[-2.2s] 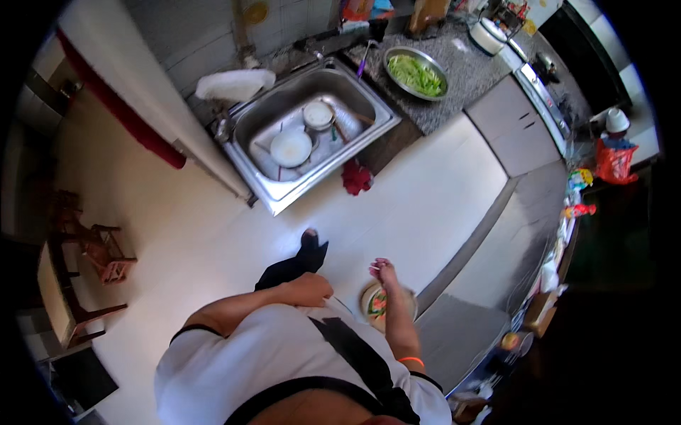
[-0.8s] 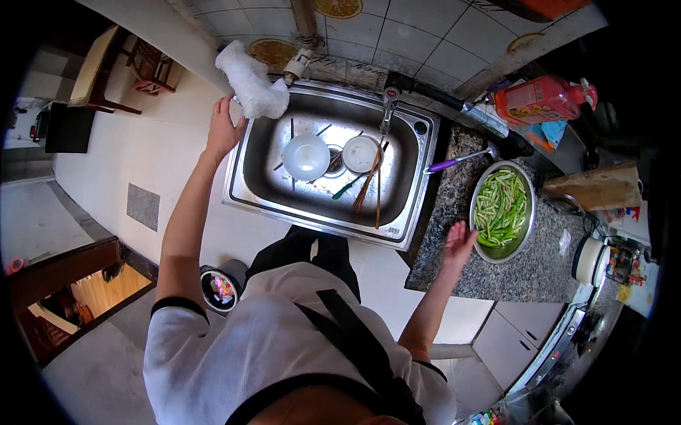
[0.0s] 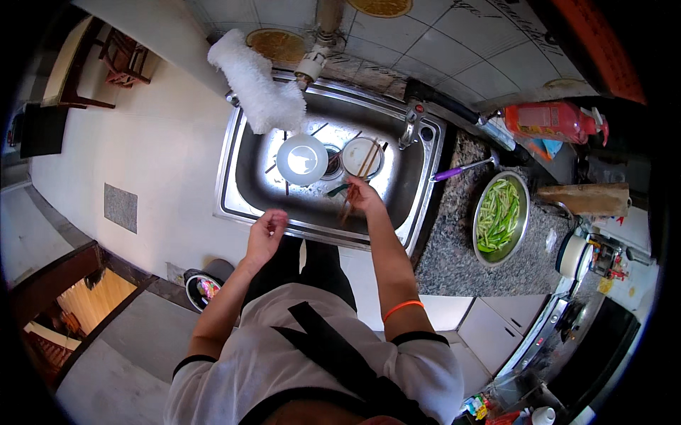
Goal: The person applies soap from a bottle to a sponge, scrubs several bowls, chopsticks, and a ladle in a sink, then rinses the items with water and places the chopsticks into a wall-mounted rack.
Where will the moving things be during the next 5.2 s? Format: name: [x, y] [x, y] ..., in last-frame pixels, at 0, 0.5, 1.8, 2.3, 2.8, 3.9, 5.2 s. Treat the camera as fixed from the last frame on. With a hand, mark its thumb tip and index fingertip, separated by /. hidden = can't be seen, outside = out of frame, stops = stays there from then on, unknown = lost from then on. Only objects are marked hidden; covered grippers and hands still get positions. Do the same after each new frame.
white dishcloth: [256, 85] [256, 85] [252, 83] [351, 227] [457, 218] [575, 135] [571, 131]
bunch of wooden chopsticks: [360, 178] [386, 179] [350, 182] stops
green-handled metal ladle: [343, 188] [377, 179] [372, 174] [374, 184] stops
left hand: [284, 221]/[284, 217] [285, 219]/[287, 217] [232, 108]/[230, 108] [344, 226]/[340, 222] [458, 204]/[465, 203] [593, 124]/[604, 131] [583, 121]/[600, 127]
right hand: [352, 176]/[349, 181] [375, 176]/[375, 179] [355, 178]/[352, 179] [370, 190]/[339, 190] [475, 228]/[468, 208] [580, 151]/[586, 135] [576, 148]/[579, 132]

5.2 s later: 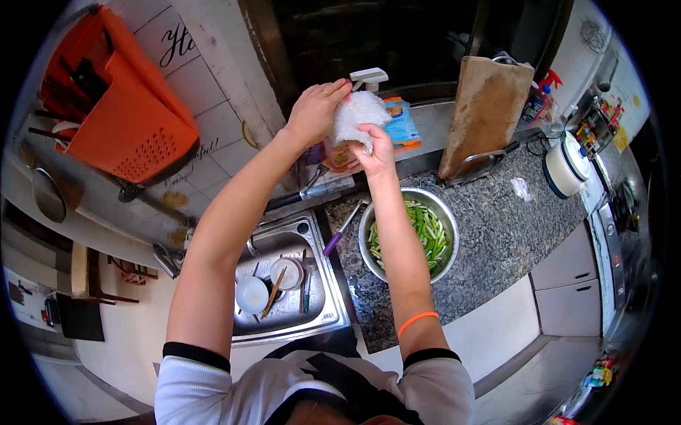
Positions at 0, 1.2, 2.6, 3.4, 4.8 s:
white dishcloth: [360, 117] [307, 270] [282, 285] [281, 295] [271, 291]
bunch of wooden chopsticks: [275, 291] [280, 287] [248, 289] stops
small white bowl: [286, 273] [286, 273] [272, 286] [258, 273] [256, 285]
left hand: [332, 107]/[351, 84] [274, 305]/[271, 299] [268, 274]/[273, 277] [256, 273]/[254, 261] [257, 283]/[256, 283]
right hand: [362, 125]/[359, 110] [304, 283]/[305, 270] [282, 305]/[274, 296] [269, 300]/[273, 295] [256, 300]/[259, 287]

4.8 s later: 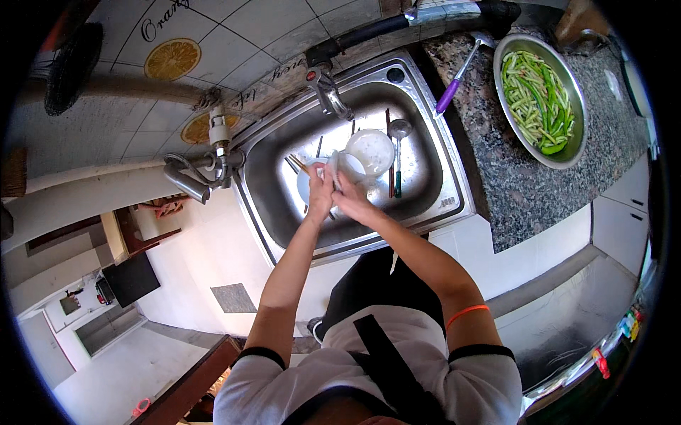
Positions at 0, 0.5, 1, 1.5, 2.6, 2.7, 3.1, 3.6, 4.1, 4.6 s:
white dishcloth: [352, 175] [369, 154] [370, 144] [360, 147] [363, 156] [360, 168] [370, 154] [342, 174] [346, 159] [346, 158]
small white bowl: [338, 172] [325, 183] [363, 196] [368, 185] stops
medium white bowl: [370, 152] [370, 152] [370, 143] [359, 141] [358, 156] [353, 151] [356, 159] [351, 163] [344, 166] [345, 166]
left hand: [329, 168]/[326, 168] [319, 169]/[303, 157] [353, 189]/[349, 183] [358, 176]/[353, 174] [337, 153]/[331, 150] [335, 150]/[329, 148] [330, 146]/[333, 150] [323, 158]/[328, 157] [317, 154]/[319, 155] [340, 173]/[346, 170]
right hand: [333, 193]/[333, 173] [382, 163]/[380, 157] [365, 164]/[366, 160] [358, 165]/[356, 156] [374, 174]/[360, 172] [365, 177]/[352, 171] [350, 168]/[342, 163] [339, 183]/[332, 174] [348, 170]/[339, 164] [354, 181]/[346, 167]

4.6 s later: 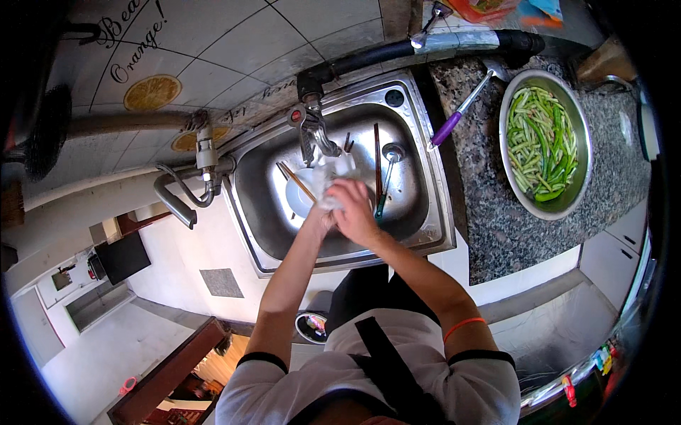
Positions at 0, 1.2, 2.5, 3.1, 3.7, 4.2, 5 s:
white dishcloth: [334, 182] [369, 188] [398, 152] [396, 176] [362, 187] [282, 182] [323, 181]
bunch of wooden chopsticks: [302, 187] [302, 187] [348, 202] [369, 204] stops
medium white bowl: [335, 181] [343, 150] [358, 155] stops
large pale blue bowl with flower pattern: [304, 193] [304, 193] [304, 193] [309, 192] [301, 188] [302, 188] [280, 191]
left hand: [329, 187]/[336, 184] [337, 166]/[330, 165] [338, 219]/[337, 221] [311, 207]/[297, 201] [293, 206]/[290, 198] [271, 185]/[283, 179] [254, 196]/[268, 186]
right hand: [340, 205]/[333, 191] [381, 180]/[367, 177] [390, 160]/[402, 149] [392, 182]/[396, 165] [359, 189]/[358, 176] [290, 199]/[285, 183] [321, 189]/[315, 179]

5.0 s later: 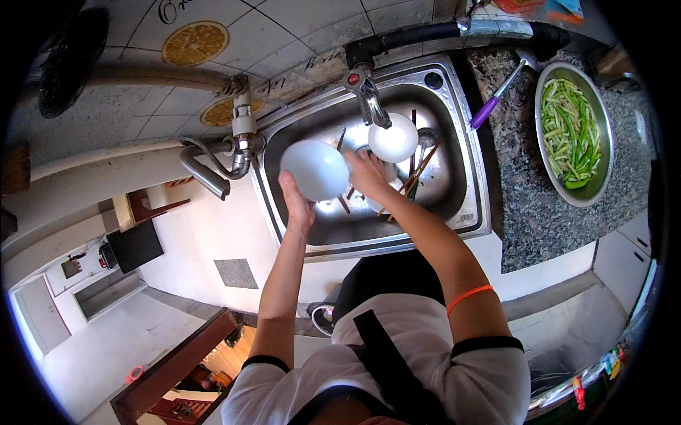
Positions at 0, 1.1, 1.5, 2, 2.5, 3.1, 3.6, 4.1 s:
white dishcloth: [360, 161] [367, 145] [389, 182] [380, 194] stops
bunch of wooden chopsticks: [412, 180] [412, 180] [412, 180] [416, 171] [415, 173] [416, 157] [367, 195] [349, 173]
large pale blue bowl with flower pattern: [314, 170] [367, 183] [368, 173] [375, 142] [387, 137] stops
left hand: [287, 174]/[300, 165] [351, 202]/[360, 206] [359, 188]/[361, 188] [355, 154]/[353, 154] [345, 164]/[334, 164] [356, 177]/[350, 172] [332, 186]/[335, 181] [331, 217]/[329, 217]
right hand: [355, 171]/[348, 160] [370, 130]/[357, 136] [379, 166]/[365, 161] [394, 186]/[408, 179] [407, 162]/[413, 162] [411, 160]/[420, 158] [352, 182]/[354, 185] [349, 142]/[349, 146]

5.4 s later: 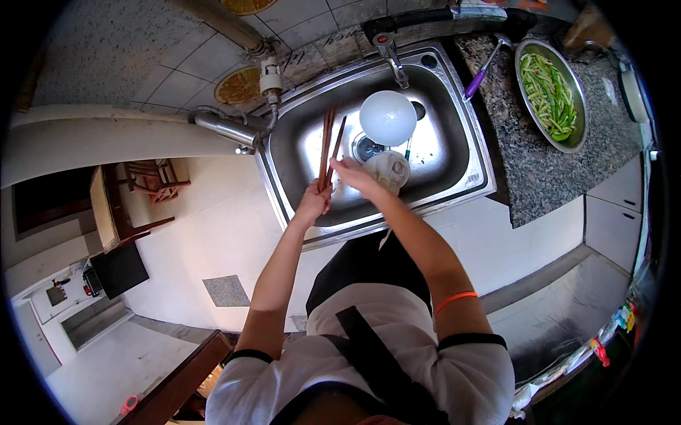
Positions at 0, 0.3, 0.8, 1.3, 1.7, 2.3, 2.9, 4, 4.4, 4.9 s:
white dishcloth: [388, 171] [385, 167] [370, 172] [332, 162] [340, 140] [339, 131] [327, 166] [426, 126] [425, 148] [408, 157]
bunch of wooden chopsticks: [326, 157] [320, 170] [316, 164] [334, 149] [334, 172] [330, 168] [323, 170] [332, 176] [332, 163] [348, 148]
green-handled metal ladle: [411, 138] [411, 138] [411, 138] [411, 138] [411, 138] [411, 138] [411, 138] [411, 138] [412, 137] [394, 147]
left hand: [331, 189]/[330, 186] [327, 187]/[333, 191] [319, 180]/[327, 193] [335, 187]/[334, 196] [334, 186]/[337, 199] [328, 195]/[321, 194] [327, 189]/[325, 191] [336, 194]/[332, 199] [333, 185]/[324, 185] [387, 156]/[390, 156]
right hand: [337, 164]/[344, 166] [376, 170]/[385, 169] [374, 164]/[371, 166] [328, 155]/[352, 138] [340, 137]/[335, 135] [342, 132]/[346, 132] [322, 165]/[323, 163] [411, 135]/[423, 130] [406, 156]/[421, 143] [393, 176]/[404, 157]

